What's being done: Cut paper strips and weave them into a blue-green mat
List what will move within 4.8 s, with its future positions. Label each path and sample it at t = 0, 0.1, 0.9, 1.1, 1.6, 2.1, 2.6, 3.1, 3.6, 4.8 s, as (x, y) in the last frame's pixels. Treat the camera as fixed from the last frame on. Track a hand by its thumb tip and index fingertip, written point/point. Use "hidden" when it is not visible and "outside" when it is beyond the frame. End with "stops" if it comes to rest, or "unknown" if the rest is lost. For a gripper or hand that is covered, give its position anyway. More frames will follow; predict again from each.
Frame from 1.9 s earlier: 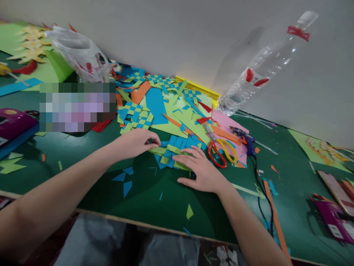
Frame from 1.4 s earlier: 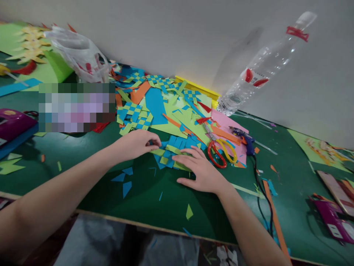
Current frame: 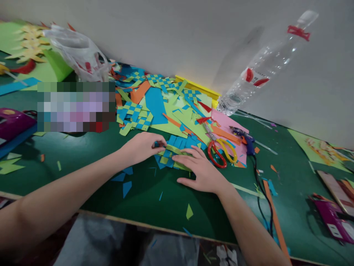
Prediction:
left hand: (164, 148)/(164, 148) (165, 148)/(164, 147) (166, 148)/(165, 148) (167, 148)/(165, 149) (172, 158)/(170, 154) (172, 164)/(171, 157) stops
right hand: (178, 181)/(172, 160) (178, 180)/(172, 160) (180, 174)/(175, 158) (180, 174)/(175, 158) (184, 166)/(181, 162) (182, 168)/(181, 162) (182, 168)/(181, 161) (182, 168)/(181, 161) (182, 168)/(179, 158) (180, 167)/(179, 148)

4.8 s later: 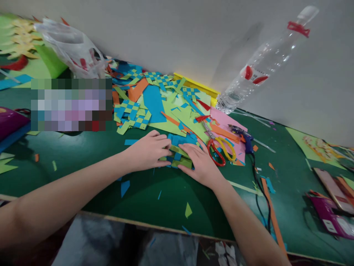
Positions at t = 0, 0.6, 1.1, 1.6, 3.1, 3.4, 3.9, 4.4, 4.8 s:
right hand: (179, 166)/(178, 147) (179, 165)/(178, 146) (179, 166)/(179, 146) (179, 166)/(180, 146) (180, 163)/(183, 143) (180, 163)/(182, 144) (180, 164)/(181, 146) (179, 164)/(179, 153) (180, 165)/(179, 154)

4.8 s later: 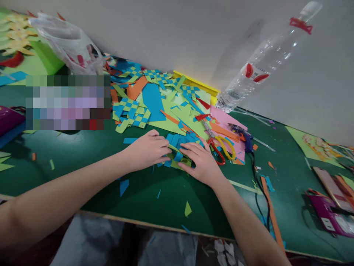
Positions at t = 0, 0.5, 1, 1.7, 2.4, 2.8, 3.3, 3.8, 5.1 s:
left hand: (170, 157)/(169, 153) (169, 162)/(166, 156) (169, 158)/(167, 154) (171, 154)/(169, 154) (171, 153)/(172, 152) (157, 147)/(153, 147) (162, 149)/(158, 148) stops

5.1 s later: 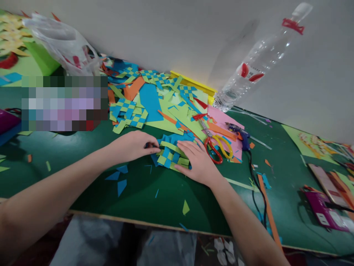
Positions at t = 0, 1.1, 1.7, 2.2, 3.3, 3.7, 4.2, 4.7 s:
left hand: (160, 150)/(156, 150) (157, 153)/(155, 147) (156, 155)/(159, 152) (157, 155)/(158, 149) (164, 171)/(161, 153) (163, 166)/(161, 154) (169, 159)/(159, 153) (169, 163)/(171, 157)
right hand: (175, 166)/(176, 145) (176, 165)/(177, 142) (176, 165)/(177, 143) (175, 167)/(177, 143) (176, 172)/(187, 160) (175, 174)/(183, 158) (174, 174)/(186, 160) (173, 177)/(176, 156)

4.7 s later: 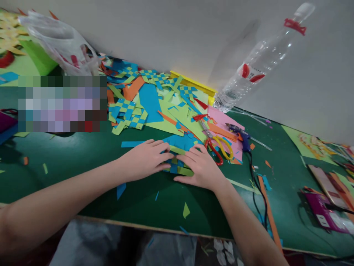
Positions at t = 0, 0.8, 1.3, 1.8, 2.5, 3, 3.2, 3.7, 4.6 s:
left hand: (169, 165)/(171, 159) (164, 162)/(157, 160) (165, 167)/(157, 165) unknown
right hand: (174, 179)/(176, 158) (175, 174)/(184, 167) (173, 180)/(174, 163) (185, 156)/(187, 156) (188, 158)/(185, 152) (187, 157)/(186, 151) (186, 157)/(189, 143) (179, 165)/(175, 151) (176, 163)/(175, 155)

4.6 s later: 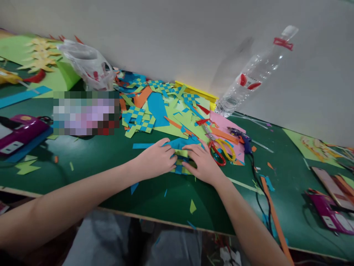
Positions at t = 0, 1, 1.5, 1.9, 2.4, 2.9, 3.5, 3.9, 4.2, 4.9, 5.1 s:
light green paper strip: (180, 152) (178, 145) (174, 143) (173, 144) (176, 146) (180, 151) stops
left hand: (176, 163)/(174, 159) (171, 158)/(173, 156) (172, 158)/(172, 155) (172, 158)/(171, 154) (172, 160)/(174, 152) (171, 159)/(181, 141) (169, 152)/(170, 154) (172, 160)/(173, 142) (170, 174)/(174, 141) (170, 174)/(177, 142) (174, 170)/(181, 146)
right hand: (182, 163)/(181, 155) (180, 154)/(176, 152) (178, 158)/(178, 146) (176, 159)/(177, 150) (176, 164)/(180, 154) (176, 169)/(179, 161) (189, 150)/(185, 143) (183, 163)/(185, 145) (183, 178)/(184, 144) (181, 176)/(182, 145) (184, 171)/(186, 152)

